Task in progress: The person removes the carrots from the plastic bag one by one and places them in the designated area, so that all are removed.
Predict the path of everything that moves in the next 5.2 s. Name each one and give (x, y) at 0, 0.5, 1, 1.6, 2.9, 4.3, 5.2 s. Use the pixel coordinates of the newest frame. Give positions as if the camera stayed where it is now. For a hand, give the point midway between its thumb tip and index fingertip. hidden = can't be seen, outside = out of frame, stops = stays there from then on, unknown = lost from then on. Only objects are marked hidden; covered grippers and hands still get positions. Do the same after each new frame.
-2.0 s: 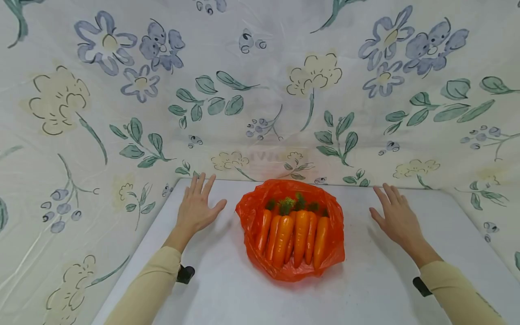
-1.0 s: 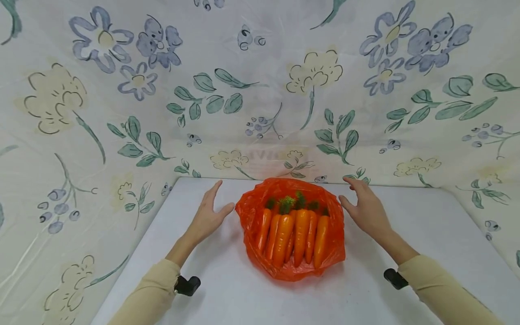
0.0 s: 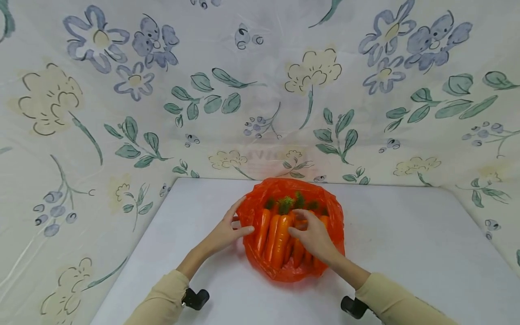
orange carrot with green top: (282, 237) (282, 237) (279, 231) (279, 229) (280, 211) (344, 194) (368, 227)
left hand: (238, 211) (241, 221) (238, 222) (237, 223) (235, 224) (239, 227) (238, 232)
right hand: (277, 219) (270, 224) (265, 224) (265, 222) (267, 203) (335, 185) (355, 213)

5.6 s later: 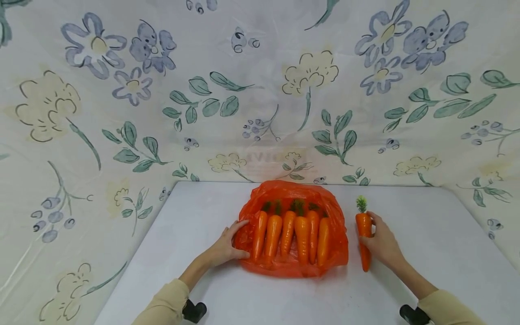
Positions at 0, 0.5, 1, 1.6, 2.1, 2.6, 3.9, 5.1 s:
right hand: (349, 224) (346, 229) (349, 226) (357, 224) (355, 214) (343, 204) (297, 220) (283, 232)

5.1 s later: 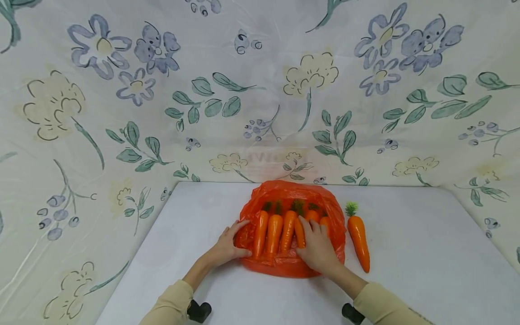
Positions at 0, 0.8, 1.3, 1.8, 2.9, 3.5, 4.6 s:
orange carrot with green top: (301, 234) (300, 234) (300, 232) (300, 231) (299, 227) (306, 237) (342, 235)
right hand: (284, 231) (285, 228) (284, 226) (283, 223) (286, 214) (292, 222) (329, 220)

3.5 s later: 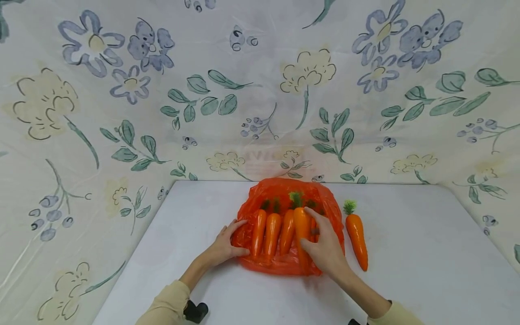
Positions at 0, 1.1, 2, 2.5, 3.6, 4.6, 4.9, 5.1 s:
orange carrot with green top: (303, 236) (338, 233) (374, 235) (376, 239) (371, 239) stops
right hand: (289, 221) (327, 219) (363, 221) (364, 226) (361, 227) (368, 222) (363, 213) (355, 208)

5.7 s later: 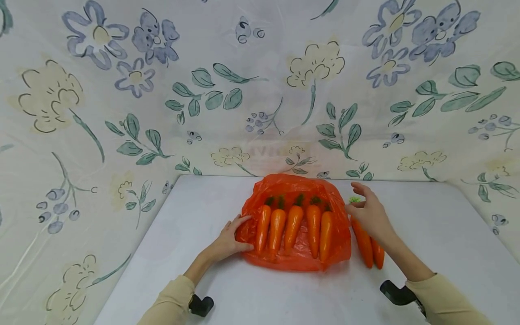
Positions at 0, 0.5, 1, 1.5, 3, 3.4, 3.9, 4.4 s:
right hand: (334, 193) (311, 195) (286, 205) (283, 211) (276, 223) (276, 224) (277, 224) (280, 217)

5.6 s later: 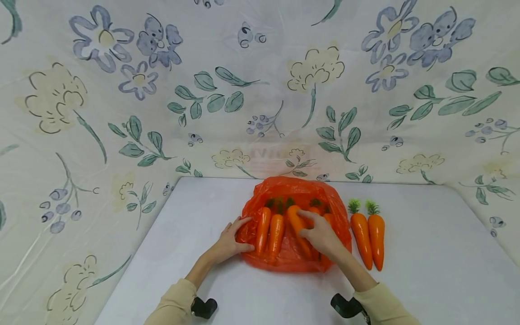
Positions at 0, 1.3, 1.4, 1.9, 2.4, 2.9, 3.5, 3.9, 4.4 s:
orange carrot with green top: (301, 228) (294, 235) (297, 231) (313, 222) (331, 215) (352, 215) (386, 224) (394, 230) (397, 238)
right hand: (284, 220) (281, 227) (284, 225) (302, 217) (321, 212) (340, 209) (374, 218) (382, 224) (386, 231)

